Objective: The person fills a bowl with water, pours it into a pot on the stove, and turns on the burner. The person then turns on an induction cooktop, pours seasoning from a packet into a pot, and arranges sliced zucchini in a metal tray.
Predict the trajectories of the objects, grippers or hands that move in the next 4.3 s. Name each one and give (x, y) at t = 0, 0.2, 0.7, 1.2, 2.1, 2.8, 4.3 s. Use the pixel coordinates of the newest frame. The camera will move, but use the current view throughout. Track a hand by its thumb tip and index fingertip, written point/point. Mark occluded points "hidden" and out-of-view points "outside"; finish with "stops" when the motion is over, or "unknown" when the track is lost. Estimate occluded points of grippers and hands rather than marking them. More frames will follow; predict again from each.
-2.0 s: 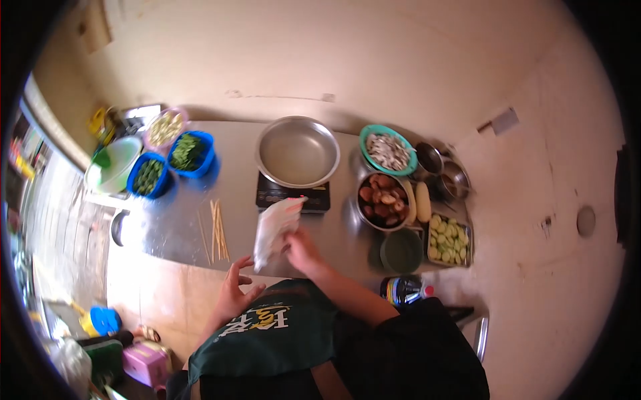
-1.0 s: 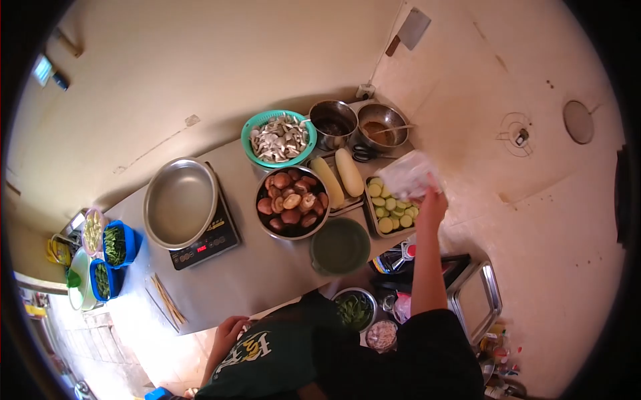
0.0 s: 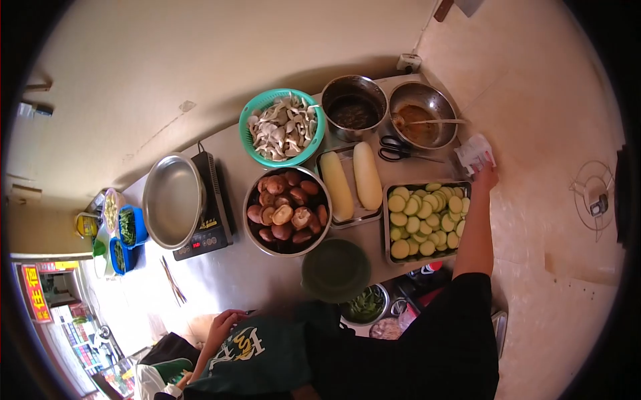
white plastic seasoning packet: (476, 154) (484, 160) (451, 314) outside (487, 383) (482, 380) (482, 380)
left hand: (236, 316)/(244, 314) (233, 316)/(242, 315) (244, 312)/(251, 313) (266, 333)/(272, 329) (254, 345)/(252, 338) (259, 349)/(257, 343) (260, 308)/(261, 302)
right hand: (487, 161)/(484, 155) (496, 173)/(493, 162) (460, 315)/(459, 307) outside (481, 383)/(480, 379) (396, 370)/(394, 368) (429, 247)/(427, 245)

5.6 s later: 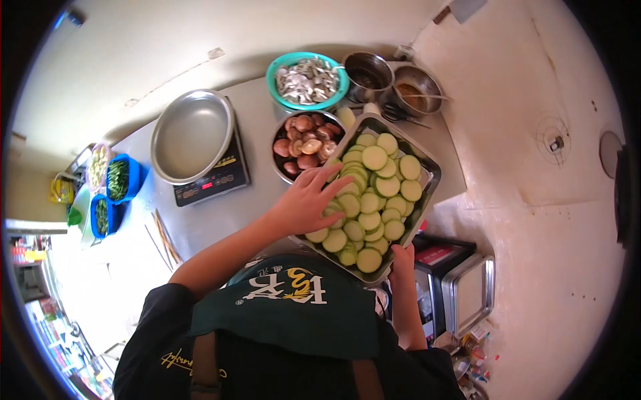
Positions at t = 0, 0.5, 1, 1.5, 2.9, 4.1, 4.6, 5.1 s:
metal tray of sliced zucchini: (368, 198) (251, 181) (172, 265) (221, 249) (228, 239) stops
round zucchini slice: hidden hidden hidden hidden (212, 253) (241, 222) (247, 227) (255, 225)
left hand: (341, 211)/(351, 178) (202, 204)/(202, 188) (179, 294)/(177, 288) (231, 270)/(227, 270) (217, 264)/(204, 249) (210, 252)/(197, 235) (204, 248)/(190, 237) (201, 247)/(187, 233)
right hand: (390, 245)/(392, 227) (323, 208)/(310, 189) (199, 227)/(196, 217) (253, 210)/(254, 200) (224, 248)/(217, 239) (243, 220)/(234, 216) (248, 224)/(240, 220) (255, 220)/(249, 218)

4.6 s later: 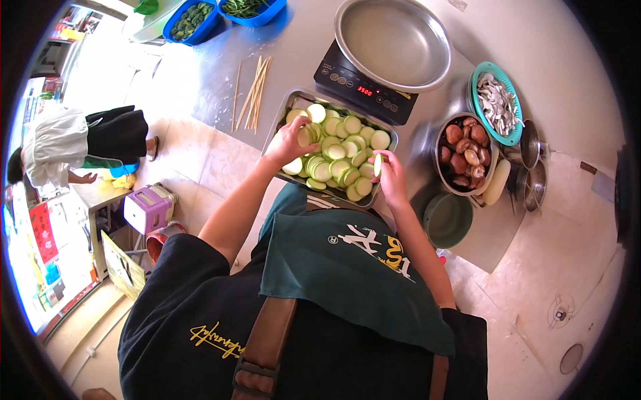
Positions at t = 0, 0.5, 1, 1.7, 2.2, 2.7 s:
round zucchini slice: (378, 165) (381, 168) (377, 183) stops
left hand: (317, 146)/(310, 122) (317, 142)/(314, 116) (351, 147)/(360, 123) (368, 147)/(363, 132) (350, 160)/(342, 141) (349, 154)/(341, 131)
right hand: (383, 164)/(375, 153) (387, 165)/(381, 157) (379, 181)/(376, 170) (366, 186)/(364, 176) (372, 187)/(369, 176) (373, 186)/(370, 173)

